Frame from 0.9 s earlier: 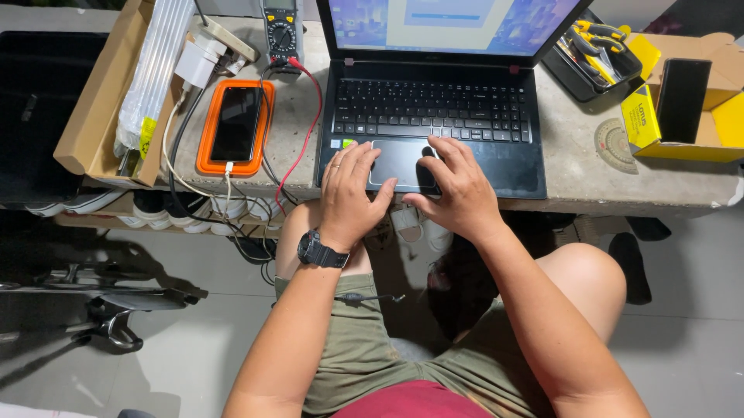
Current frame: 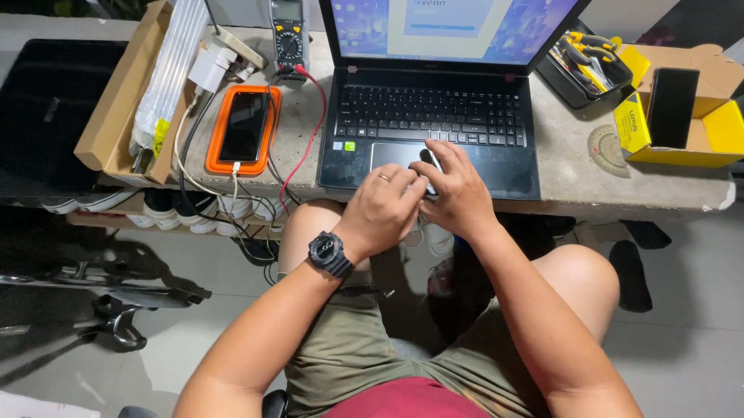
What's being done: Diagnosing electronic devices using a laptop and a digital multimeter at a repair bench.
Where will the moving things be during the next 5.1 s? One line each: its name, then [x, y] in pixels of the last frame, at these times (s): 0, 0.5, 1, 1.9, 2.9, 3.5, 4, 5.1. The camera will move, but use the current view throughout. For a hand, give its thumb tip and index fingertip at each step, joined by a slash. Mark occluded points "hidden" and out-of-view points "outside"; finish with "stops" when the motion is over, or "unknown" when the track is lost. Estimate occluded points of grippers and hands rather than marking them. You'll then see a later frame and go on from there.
left hand: [421, 200]/[427, 176] [436, 216]/[440, 180] [398, 215]/[386, 170] [382, 200]/[367, 164] [375, 194]/[359, 166] [374, 192]/[360, 167] [375, 192]/[360, 168] [369, 192]/[357, 173]
right hand: [418, 194]/[414, 162] [419, 188]/[419, 161] [407, 193]/[416, 159] [405, 193]/[414, 158] [405, 193]/[416, 158] [406, 194]/[417, 159] [406, 194]/[416, 159] [457, 12]/outside

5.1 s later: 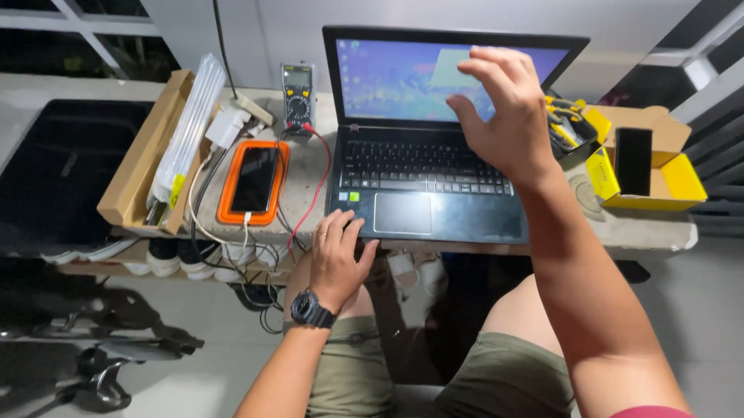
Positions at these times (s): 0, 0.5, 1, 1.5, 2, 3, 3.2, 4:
red Acer laptop: [432, 145] [432, 142] [423, 162] [432, 177] stops
left hand: [373, 239]/[362, 221] [371, 237]/[359, 218] [377, 237]/[356, 212] [324, 228]/[302, 201] [357, 234]/[335, 202] [427, 256]/[406, 203] [449, 273]/[464, 218] [439, 282]/[435, 281]
right hand: [450, 93]/[462, 69] [440, 54]/[442, 22] [440, 109]/[437, 86] [432, 201]/[425, 192] [424, 236]/[417, 227] [490, 211]/[505, 191] [483, 214]/[495, 198] [459, 223]/[464, 211]

